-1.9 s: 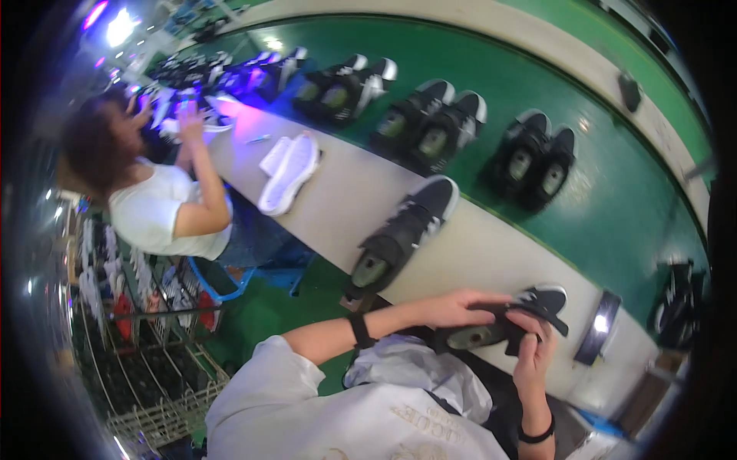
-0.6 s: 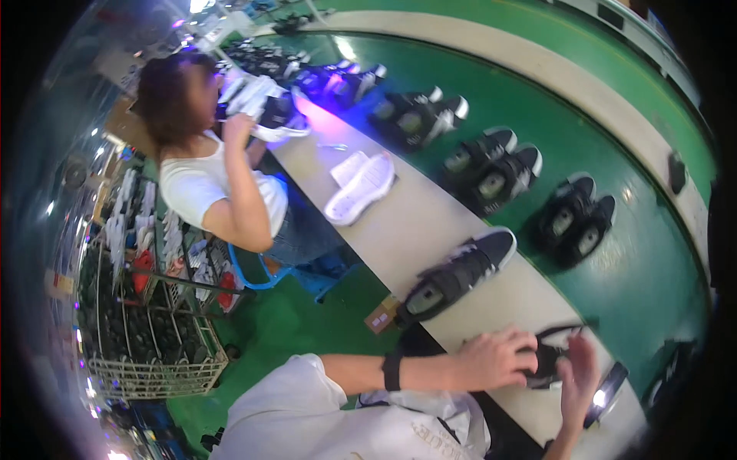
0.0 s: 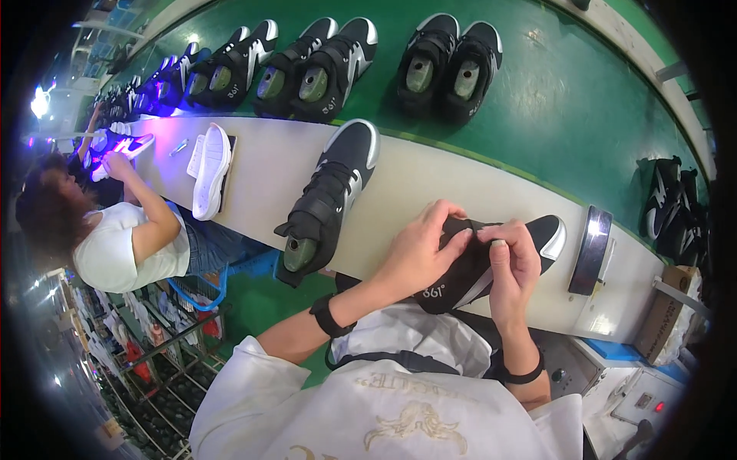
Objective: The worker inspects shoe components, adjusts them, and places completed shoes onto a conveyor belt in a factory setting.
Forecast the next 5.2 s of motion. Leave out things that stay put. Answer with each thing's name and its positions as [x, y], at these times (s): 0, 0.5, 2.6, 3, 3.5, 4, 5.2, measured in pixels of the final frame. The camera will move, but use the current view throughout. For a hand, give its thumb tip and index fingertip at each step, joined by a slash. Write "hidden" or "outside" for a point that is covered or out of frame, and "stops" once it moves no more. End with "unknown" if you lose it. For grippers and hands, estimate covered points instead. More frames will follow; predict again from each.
black and silver strap shoe: [484, 262] [479, 256] [509, 127] [498, 113] stops
black and silver strap shoe: [328, 198] [328, 198] [481, 84] [453, 97] stops
black and silver strap shoe: hidden hidden [651, 175] [631, 147] [453, 259] [450, 264] [464, 267]
left hand: [465, 232]/[459, 211] [450, 241]/[449, 230] [496, 100]/[500, 86] [491, 117]/[492, 77] [391, 295]/[395, 258] [404, 311]/[410, 276] [410, 303]/[415, 272]
right hand: [489, 241]/[483, 238] [491, 317]/[491, 299] [637, 167]/[653, 188] [626, 161]/[631, 158] [477, 288]/[462, 240] [459, 282]/[453, 247] [448, 264]/[453, 255]

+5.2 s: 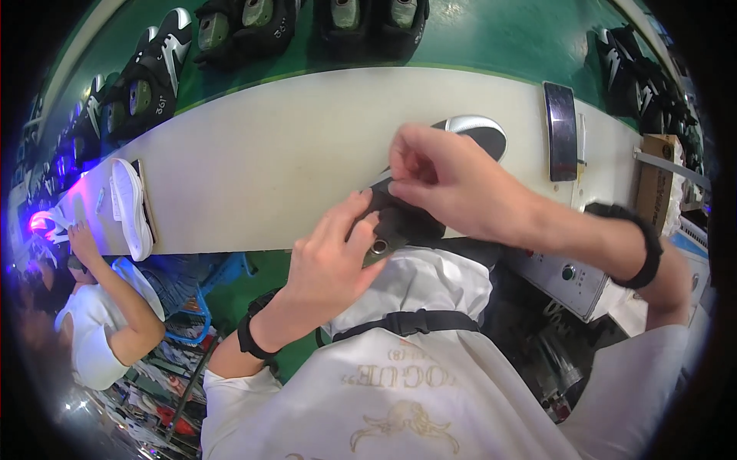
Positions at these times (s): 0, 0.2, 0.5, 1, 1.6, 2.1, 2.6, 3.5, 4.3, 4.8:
black and silver strap shoe: [426, 190] [426, 195] [431, 190] [434, 188] [449, 163] [452, 177] [450, 177] [453, 166] [444, 173] outside
black and silver strap shoe: hidden hidden hidden hidden hidden hidden hidden hidden [618, 57] [592, 59]
left hand: [381, 252]/[371, 216] [382, 256]/[380, 224] [384, 255]/[380, 219] [383, 254]/[371, 187] [401, 235]/[381, 159] [389, 228]/[418, 195] [380, 233]/[414, 198] [395, 247]/[431, 213] [413, 215]/[417, 211] [465, 92]/[484, 69]
right hand: [405, 193]/[407, 179] [412, 191]/[427, 187] [417, 225]/[427, 216] [426, 271]/[431, 205] [394, 239]/[402, 218] [453, 239]/[470, 203] [456, 244]/[466, 214] [490, 255]/[478, 229] [371, 139]/[381, 131] [595, 80]/[604, 84]

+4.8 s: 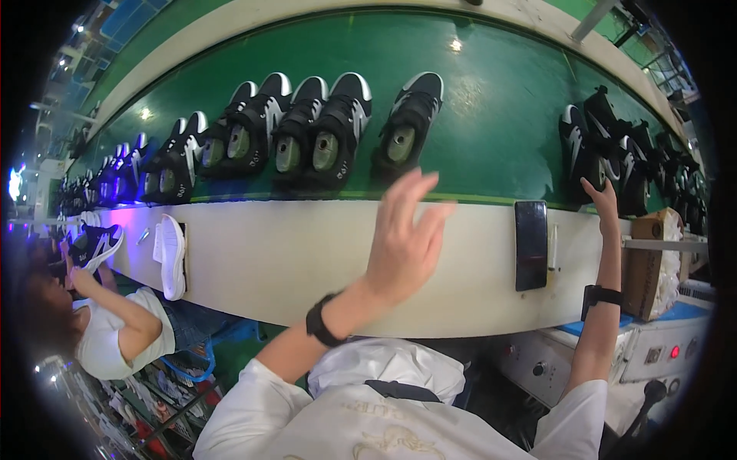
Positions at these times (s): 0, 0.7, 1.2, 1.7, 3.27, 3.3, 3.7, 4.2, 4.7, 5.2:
black and silver strap shoe: [582, 155] [407, 281] [386, 293] [420, 275] [400, 269] [401, 269] [393, 255] [396, 257] [400, 248] [377, 129]
black and silver strap shoe: hidden hidden hidden [593, 130] [593, 130] [593, 130] [593, 130] [593, 130] [593, 130] [571, 116]
left hand: [432, 225]/[445, 208] [412, 318]/[392, 271] [364, 269]/[372, 272] [370, 337]/[380, 282] [368, 287]/[363, 271] [366, 283]/[362, 265] [355, 257]/[349, 238] [360, 242]/[357, 231] [384, 305]/[373, 261] [376, 243]/[390, 216]
right hand: [585, 176]/[597, 176] [409, 349]/[435, 319] [382, 323]/[387, 284] [368, 313]/[368, 310] [376, 285]/[376, 253] [376, 271]/[384, 234] [376, 232]/[380, 217] [360, 262]/[368, 254] [430, 271]/[417, 265] [561, 130]/[587, 131]

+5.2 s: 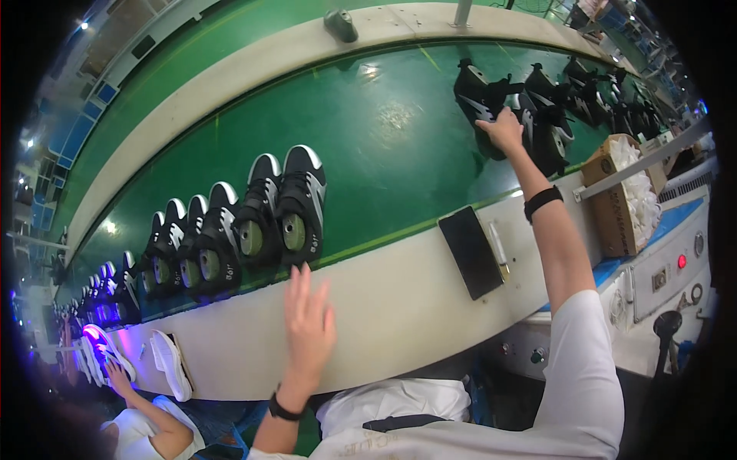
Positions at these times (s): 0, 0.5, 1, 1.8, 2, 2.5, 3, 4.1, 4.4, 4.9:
black and silver strap shoe: [480, 106] [433, 140] [368, 339] [365, 335] [376, 325] [393, 318] [416, 319] [307, 193] stops
black and silver strap shoe: [544, 136] [544, 136] [544, 136] hidden hidden hidden hidden [518, 141] [418, 222] [350, 342]
left hand: [325, 307]/[327, 281] [330, 354]/[327, 332] [332, 348]/[337, 326] [362, 393]/[366, 392] [351, 384]/[348, 376] [379, 355]/[362, 341] [385, 361]/[372, 351] [310, 244]/[299, 215] [384, 277]/[355, 235] [313, 301]/[331, 286]
right hand: [477, 123]/[503, 111] [443, 144]/[449, 148] [410, 338]/[366, 319] [394, 352]/[358, 324] [393, 347]/[365, 324] [426, 355]/[386, 358] [377, 313]/[382, 308] [505, 141]/[518, 151] [438, 248]/[452, 239] [347, 371]/[341, 329]

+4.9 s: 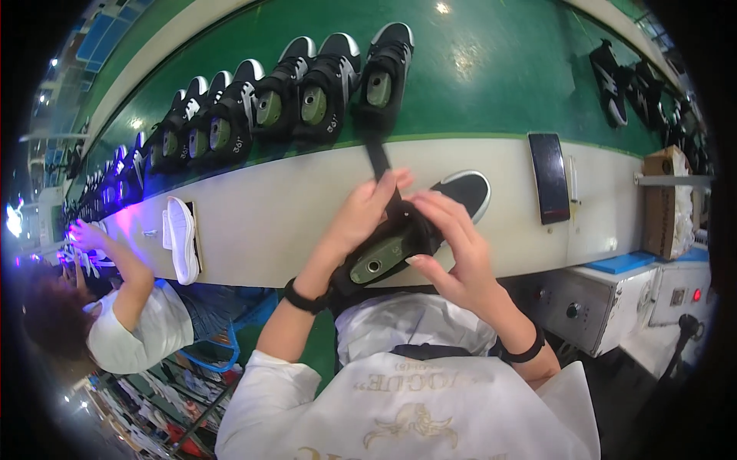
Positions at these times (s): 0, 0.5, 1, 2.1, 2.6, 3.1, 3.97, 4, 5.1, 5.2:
black and silver strap shoe: [409, 233] [437, 218] [433, 214] [424, 209] [440, 213] [424, 193] [372, 72] stops
black and silver strap shoe: [609, 83] [609, 83] [609, 83] [609, 83] [609, 83] [609, 83] [570, 70] [568, 68] [436, 218] [441, 218]
left hand: [385, 174]/[397, 169] [421, 275]/[422, 216] [386, 252]/[389, 245] [421, 218]/[409, 195] [421, 184]/[408, 174] [411, 256]/[422, 219] [378, 250]/[389, 228] [376, 250]/[386, 227] [399, 265]/[396, 218] [398, 251]/[405, 215]
right hand: [412, 261]/[422, 206] [420, 228]/[405, 239] [424, 259]/[414, 217] [448, 143]/[446, 116] [434, 192]/[429, 186] [456, 163]/[442, 178] [564, 70]/[579, 81] [557, 66]/[566, 78] [476, 294]/[460, 268] [474, 241]/[469, 221]

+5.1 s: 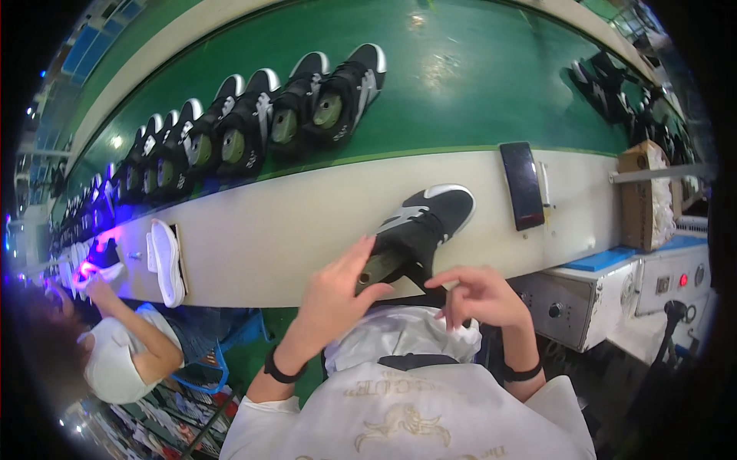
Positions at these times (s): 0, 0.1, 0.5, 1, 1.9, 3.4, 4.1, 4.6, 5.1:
black and silver strap shoe: [412, 236] [419, 235] [403, 244] [403, 242] [410, 239] [344, 99] stops
black and silver strap shoe: [599, 90] [599, 90] [599, 90] [599, 90] [599, 90] [572, 81] [574, 92] [512, 105] [379, 249]
left hand: [379, 282]/[373, 238] [377, 269]/[382, 234] [358, 228]/[359, 222] [357, 300]/[373, 296] [382, 266]/[378, 247] [372, 259]/[356, 202] [376, 262]/[360, 202] [393, 242]/[373, 189] [378, 262]/[366, 240]
right hand: [453, 306]/[437, 282] [450, 255]/[444, 237] [395, 245]/[389, 238] [393, 275]/[372, 241] [433, 296]/[419, 281] [584, 95]/[601, 90] [569, 101]/[586, 108] [517, 105]/[520, 118] [407, 306]/[425, 266]

